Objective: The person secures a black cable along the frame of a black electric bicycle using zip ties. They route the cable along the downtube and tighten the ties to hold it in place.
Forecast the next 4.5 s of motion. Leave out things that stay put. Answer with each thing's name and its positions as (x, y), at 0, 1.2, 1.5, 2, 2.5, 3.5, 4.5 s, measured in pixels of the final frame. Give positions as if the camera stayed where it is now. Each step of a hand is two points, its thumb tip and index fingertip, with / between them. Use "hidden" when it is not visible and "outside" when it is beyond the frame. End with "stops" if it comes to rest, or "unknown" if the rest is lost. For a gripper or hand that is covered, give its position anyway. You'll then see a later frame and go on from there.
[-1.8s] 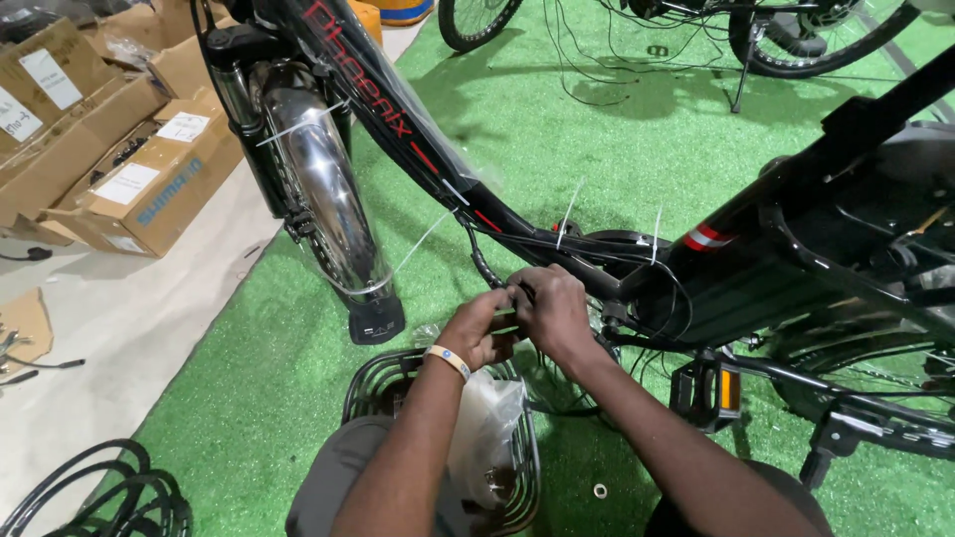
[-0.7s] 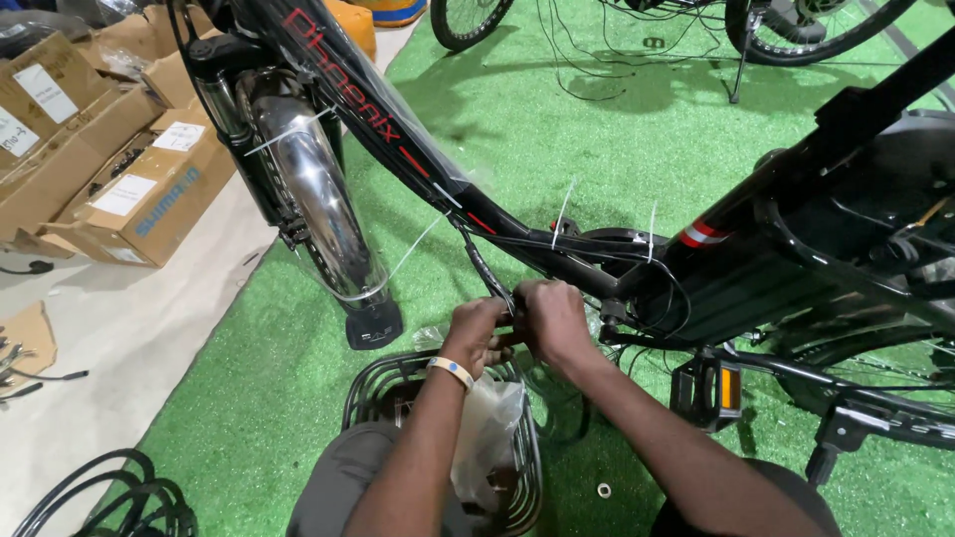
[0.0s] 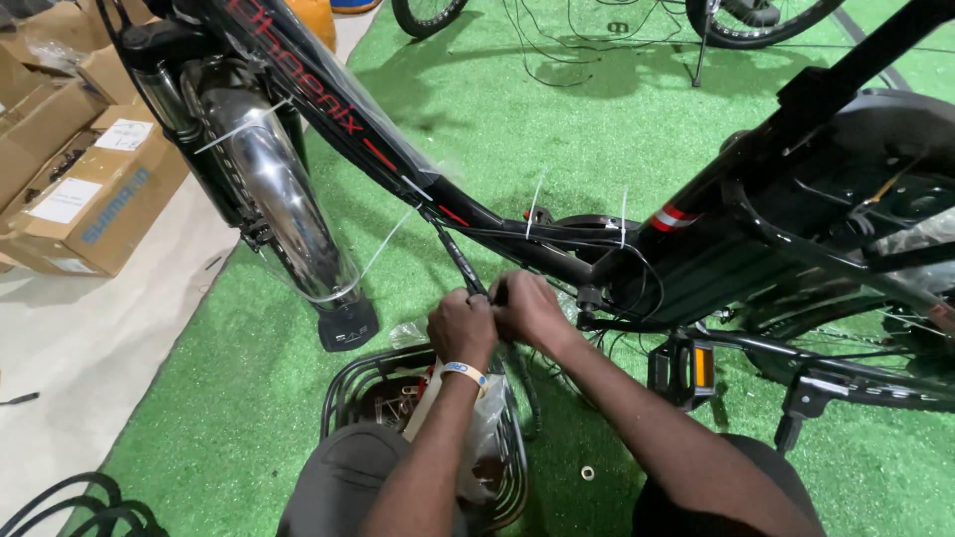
left hand: (474, 301)/(479, 310) (470, 302)/(481, 297) (492, 296)/(494, 299) (481, 296)/(491, 300) (489, 301)/(484, 295) (503, 308)/(495, 309) (494, 315)/(496, 317)
right hand: (492, 314)/(497, 309) (504, 308)/(503, 297) (503, 299)/(501, 294) (503, 282)/(504, 289) (494, 294)/(500, 293) (507, 318)/(508, 311) (516, 329)/(524, 317)

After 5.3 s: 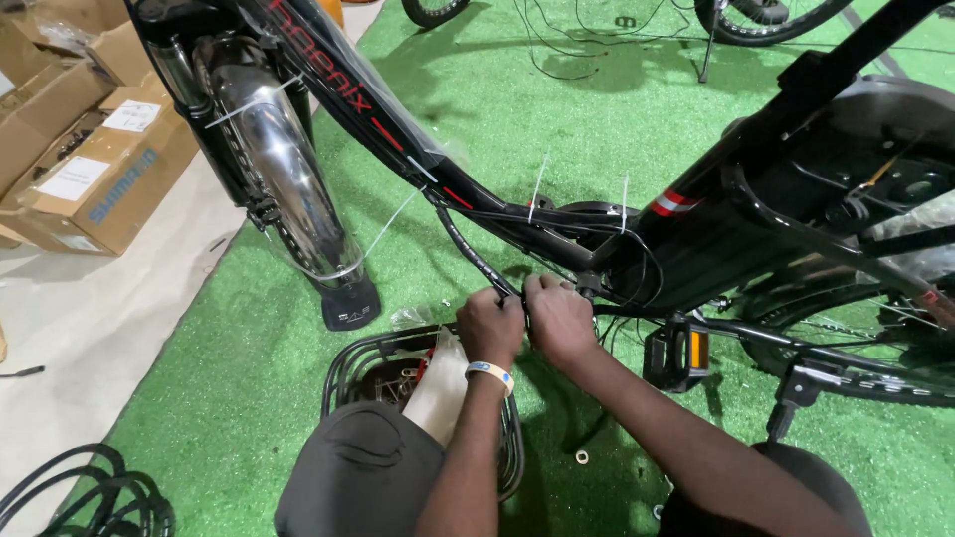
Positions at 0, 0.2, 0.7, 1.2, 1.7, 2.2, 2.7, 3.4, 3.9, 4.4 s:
black spiral-wrapped cable bundle: (500, 285) (499, 284) (502, 294) (507, 297) (511, 301) (506, 307) (503, 318) (510, 315) (510, 314) (505, 305)
left hand: (508, 306)/(512, 311) (506, 304)/(511, 311) (523, 312)/(518, 314) (512, 315)/(516, 324) (516, 316)/(518, 322) (535, 326)/(530, 326) (523, 343)/(531, 342) (525, 337)/(527, 334) (531, 339)/(533, 342) (532, 333)/(544, 341)
right hand: (532, 318)/(533, 297) (536, 322)/(543, 303) (542, 328)/(541, 312) (531, 324)/(532, 307) (543, 332)/(544, 324) (549, 334)/(545, 321) (543, 347)/(538, 329) (538, 336)/(542, 332) (542, 337)/(547, 327) (538, 315)/(533, 305)

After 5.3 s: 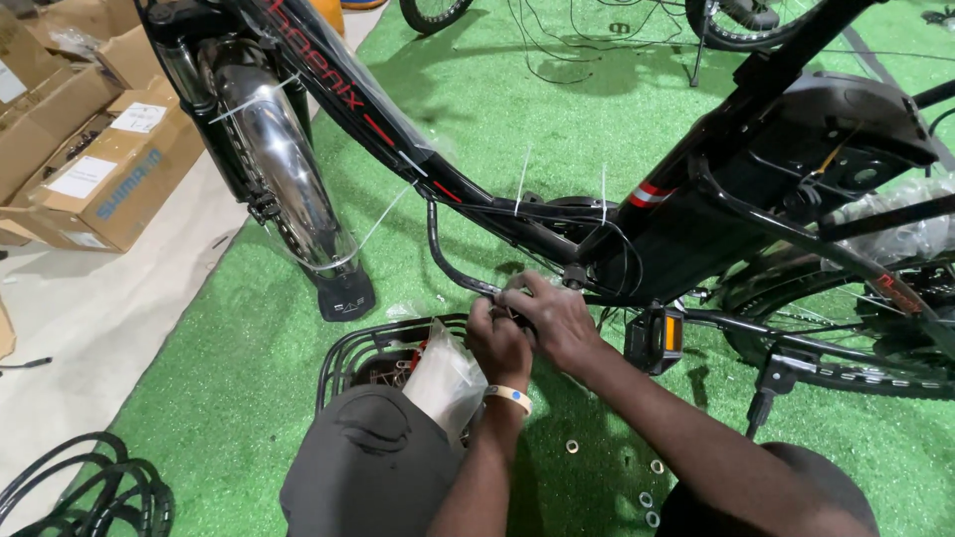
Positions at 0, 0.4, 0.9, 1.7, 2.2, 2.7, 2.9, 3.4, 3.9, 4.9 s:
black spiral-wrapped cable bundle: (482, 286) (480, 287) (492, 282) (496, 277) (510, 305) (508, 310) (512, 312) (518, 309) (514, 311) (514, 323)
left hand: (501, 308)/(510, 314) (495, 309)/(510, 317) (512, 312)/(523, 321) (519, 306)/(530, 310) (511, 316)/(516, 314) (519, 326)/(524, 319) (523, 329)/(535, 317) (526, 319)/(529, 311) (520, 326)/(525, 340) (513, 339)/(516, 347)
right hand: (511, 321)/(508, 309) (512, 320)/(495, 296) (519, 301)/(522, 295) (508, 287)/(514, 289) (553, 349)/(545, 312) (548, 347)/(544, 347) (536, 335)/(546, 342) (539, 325)/(547, 319) (534, 328)/(541, 333) (533, 342)/(534, 337)

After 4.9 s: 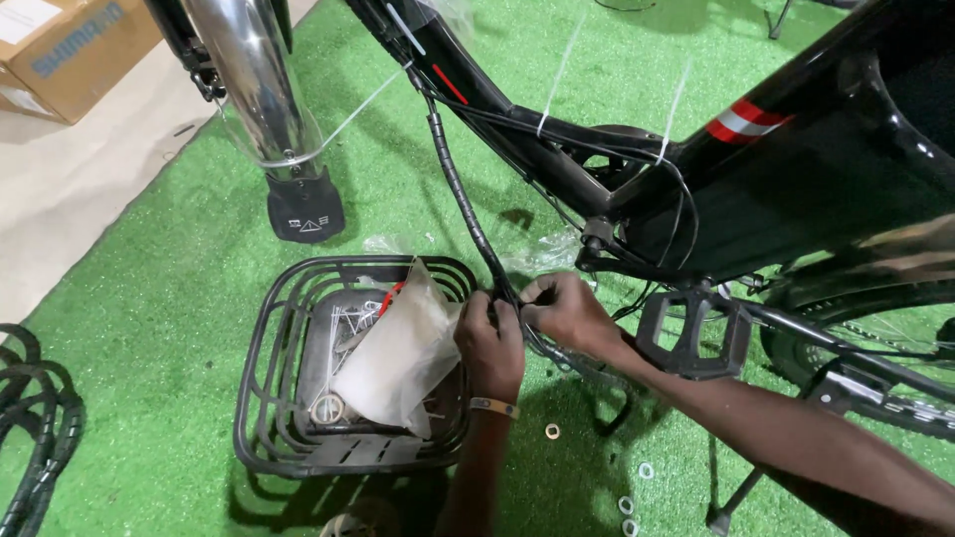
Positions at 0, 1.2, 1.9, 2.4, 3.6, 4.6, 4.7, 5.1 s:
black spiral-wrapped cable bundle: (501, 283) (494, 289) (496, 305) (505, 305) (510, 317) (513, 314) (512, 316) (502, 319)
left hand: (496, 304)/(499, 314) (495, 315)/(498, 317) (521, 324)/(512, 326) (511, 331)/(513, 341) (544, 336)/(534, 353) (518, 350)/(525, 358) (515, 349)/(523, 352) (507, 344)/(520, 351)
right hand: (521, 311)/(524, 305) (528, 325)/(531, 320) (541, 327)/(546, 323) (534, 342)/(536, 327) (548, 345)/(552, 357) (549, 361)/(550, 348) (549, 364)/(551, 354) (550, 352)/(542, 352)

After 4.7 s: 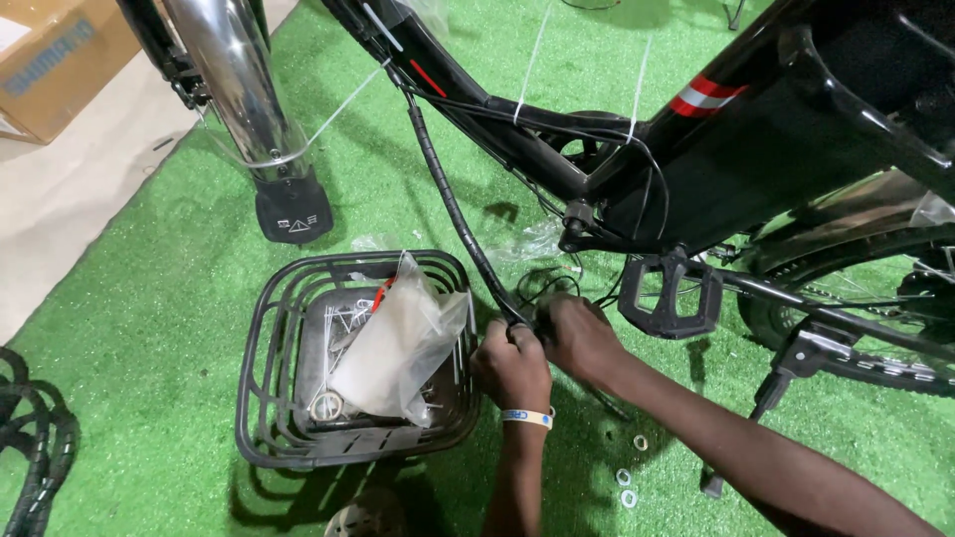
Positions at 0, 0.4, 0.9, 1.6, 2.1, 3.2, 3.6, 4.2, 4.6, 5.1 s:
black spiral-wrapped cable bundle: (506, 301) (497, 301) (502, 289) (502, 287) (513, 283) (507, 286) (487, 247) (475, 259) (458, 223) (444, 211)
left hand: (512, 331)/(519, 334) (504, 325)/(517, 331) (507, 315)/(519, 317) (507, 319)/(522, 335) (520, 318)/(527, 309) (501, 270)/(494, 263) (501, 265)/(499, 258) (474, 287)/(489, 281) (470, 289)/(463, 250) (454, 223)/(445, 210)
right hand: (545, 345)/(546, 335) (545, 329)/(538, 330) (557, 333)/(530, 291) (521, 318)/(525, 300) (532, 319)/(527, 287) (529, 315)/(529, 302) (482, 252)/(488, 227) (484, 242)/(473, 236) (456, 233)/(465, 213) (444, 236)/(442, 218)

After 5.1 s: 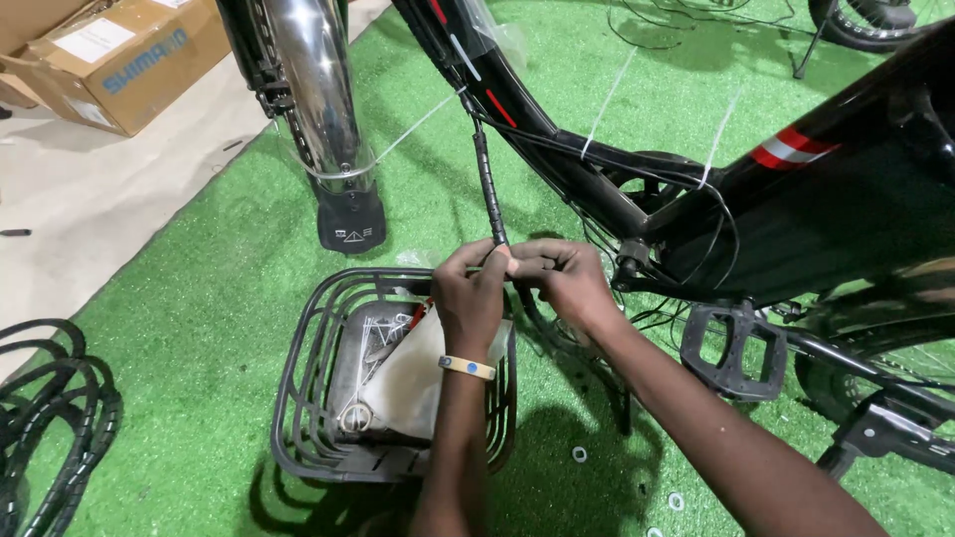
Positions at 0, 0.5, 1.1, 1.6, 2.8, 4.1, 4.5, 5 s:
black spiral-wrapped cable bundle: (500, 239) (502, 239) (510, 256) (495, 239) (507, 254) (502, 242) (493, 209) (487, 220)
left hand: (509, 251)/(499, 237) (507, 252)/(497, 238) (498, 240)/(494, 248) (505, 254)/(489, 243) (513, 278)/(498, 244) (506, 253)/(499, 258) (496, 253)/(492, 262) (497, 245)/(476, 262)
right hand: (498, 263)/(498, 245) (504, 260)/(502, 246) (511, 255)/(499, 255) (505, 269)/(501, 255) (518, 261)/(512, 250) (511, 250)/(504, 252) (492, 224)/(498, 224) (490, 202)/(482, 189)

